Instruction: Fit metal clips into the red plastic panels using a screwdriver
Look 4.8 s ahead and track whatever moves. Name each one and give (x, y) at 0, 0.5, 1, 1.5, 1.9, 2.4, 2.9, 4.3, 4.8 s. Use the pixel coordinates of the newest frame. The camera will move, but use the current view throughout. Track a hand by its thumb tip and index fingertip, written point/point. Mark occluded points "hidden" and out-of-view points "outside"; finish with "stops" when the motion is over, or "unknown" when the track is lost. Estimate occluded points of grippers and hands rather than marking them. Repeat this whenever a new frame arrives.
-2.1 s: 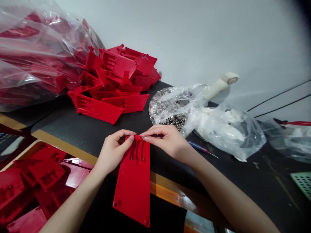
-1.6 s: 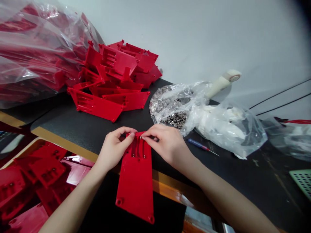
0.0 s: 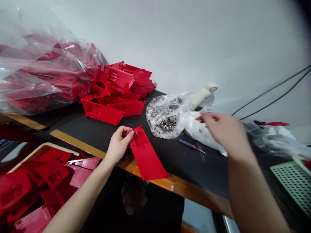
red plastic panel: (147, 155) (151, 154) (153, 154) (152, 155) (152, 157) (151, 156) (152, 157) (153, 154) (153, 153)
purple and red screwdriver: (190, 145) (190, 145) (190, 145) (190, 145) (190, 145) (190, 145) (188, 144) (154, 131) (154, 131)
small metal clip: (138, 133) (139, 136) (140, 135) hidden hidden hidden (138, 138) (139, 147) (139, 147)
left hand: (135, 131)/(132, 132) (138, 140)/(133, 136) (137, 139)/(133, 135) (137, 139)/(134, 136) (136, 139)/(134, 135) (135, 139)/(133, 135) (136, 142)/(132, 137) (136, 144)/(135, 137) (136, 145)/(135, 139)
right hand: (198, 116)/(195, 123) (200, 133)/(203, 137) (211, 122)/(212, 126) (138, 133)/(136, 136) (136, 136)/(134, 138) (136, 137)/(135, 138) (180, 143)/(182, 142) (149, 124)/(152, 132) (143, 122)/(156, 132)

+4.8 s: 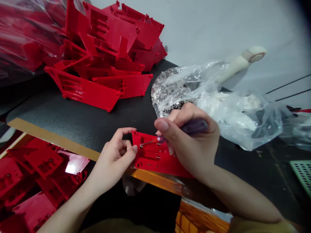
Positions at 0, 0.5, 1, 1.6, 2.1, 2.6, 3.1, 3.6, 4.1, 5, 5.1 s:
red plastic panel: (163, 156) (160, 157) (158, 157) (163, 156) (163, 156) (163, 157) (163, 158) (166, 162) (149, 188) (113, 221) (114, 217)
purple and red screwdriver: (175, 133) (171, 136) (169, 138) (181, 126) (174, 127) (178, 133) (174, 129) (204, 114) (176, 171) (145, 227) (143, 226)
left hand: (138, 144)/(136, 133) (138, 144)/(135, 133) (138, 143)/(136, 133) (138, 143)/(134, 132) (138, 142)/(136, 132) (137, 143)/(135, 134) (137, 144)/(135, 134) (140, 143)/(138, 128) (150, 145)/(145, 129) (111, 212)/(126, 218) (109, 213)/(123, 221)
right hand: (154, 117)/(179, 136) (158, 119)/(172, 137) (154, 122)/(171, 142) (171, 95)/(176, 126) (155, 109)/(161, 136) (153, 113)/(161, 140) (152, 108)/(160, 137) (172, 95)/(172, 123) (151, 172)/(155, 171) (126, 212)/(123, 195) (125, 214)/(123, 193)

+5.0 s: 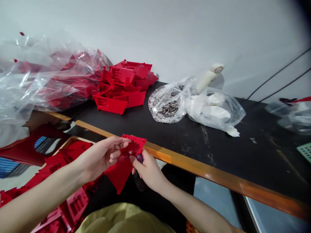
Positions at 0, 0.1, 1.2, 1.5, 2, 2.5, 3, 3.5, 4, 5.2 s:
red plastic panel: (124, 162) (125, 161) (144, 136) (139, 132) (128, 130) (130, 133) stops
purple and red screwdriver: (139, 159) (138, 159) (150, 146) (138, 149) (134, 147) (152, 127) (149, 138) (146, 142) (144, 145) (143, 143)
left hand: (123, 139)/(128, 141) (122, 140)/(127, 142) (133, 151)/(128, 155) (136, 147)/(134, 150) (132, 147)/(132, 145) (132, 148)/(132, 147) (132, 148)/(133, 147) (132, 148)/(132, 146) (132, 147)/(133, 146) (130, 141)/(132, 146)
right hand: (131, 156)/(130, 153) (130, 158)/(130, 152) (137, 148)/(142, 150) (140, 145)/(141, 146) (135, 141)/(135, 143) (153, 121)/(153, 127) (146, 140)/(142, 138) (142, 144)/(139, 144) (143, 146)/(142, 145) (138, 144)/(145, 147)

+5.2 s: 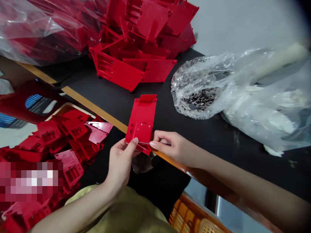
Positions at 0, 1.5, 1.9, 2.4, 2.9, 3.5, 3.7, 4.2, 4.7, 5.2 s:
red plastic panel: (141, 123) (153, 118) (154, 120) (153, 119) (152, 119) (152, 116) (156, 117) (155, 116) stops
purple and red screwdriver: (156, 144) (173, 146) (173, 145) (170, 142) (183, 142) (227, 126) (218, 124) (183, 129) (179, 127) (168, 119)
left hand: (140, 137)/(140, 143) (155, 134)/(162, 126) (152, 138)/(153, 129) (151, 138)/(153, 124) (154, 130)/(157, 118) (147, 148)/(148, 138) (150, 147)/(153, 139) (149, 139)/(153, 139) (148, 140)/(153, 139) (145, 140)/(152, 139)
right hand: (150, 143)/(159, 150) (169, 145)/(165, 143) (168, 145)/(165, 144) (166, 141)/(170, 146) (178, 141)/(178, 141) (231, 115)/(235, 135) (281, 93)/(254, 121) (217, 104)/(200, 140) (206, 101)/(200, 139) (181, 96)/(177, 133)

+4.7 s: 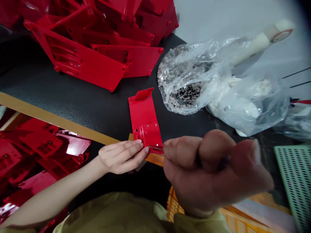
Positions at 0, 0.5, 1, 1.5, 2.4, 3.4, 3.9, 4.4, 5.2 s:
red plastic panel: (78, 60) (78, 60) (78, 60) (78, 60) (78, 60) (78, 60) (76, 64) (162, 132) (153, 125)
purple and red screwdriver: (190, 154) (174, 149) (211, 152) (214, 150) (246, 173) hidden hidden hidden hidden
left hand: (142, 152)/(147, 150) (139, 154)/(146, 151) (141, 149)/(147, 146) (138, 149)/(147, 146) (137, 148)/(145, 146) (136, 68)/(126, 27) (111, 71)/(102, 67) (186, 73)/(155, 90) (145, 101)/(129, 96)
right hand: (239, 127)/(215, 166) (194, 115)/(189, 165) (256, 117)/(230, 154) (237, 119)/(219, 153) unknown

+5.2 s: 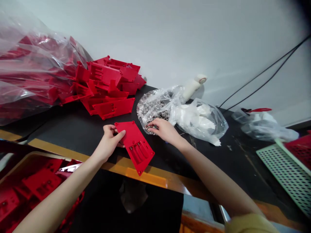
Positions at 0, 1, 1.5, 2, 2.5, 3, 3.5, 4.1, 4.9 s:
red plastic panel: (134, 146) (130, 155) (133, 161) (132, 160) stops
small metal clip: hidden (159, 134) (156, 127) (146, 134) (146, 128) (145, 134) stops
left hand: (125, 130)/(116, 128) (141, 142)/(129, 146) (138, 142)/(131, 147) (135, 142)/(130, 147) stops
right hand: (149, 128)/(148, 127) (160, 135)/(159, 133) (155, 131)/(156, 125) (151, 134)/(147, 138) (150, 130)/(146, 131) (148, 134)/(145, 136) (146, 134)/(144, 135) (149, 132)/(144, 134) (152, 132)/(150, 136)

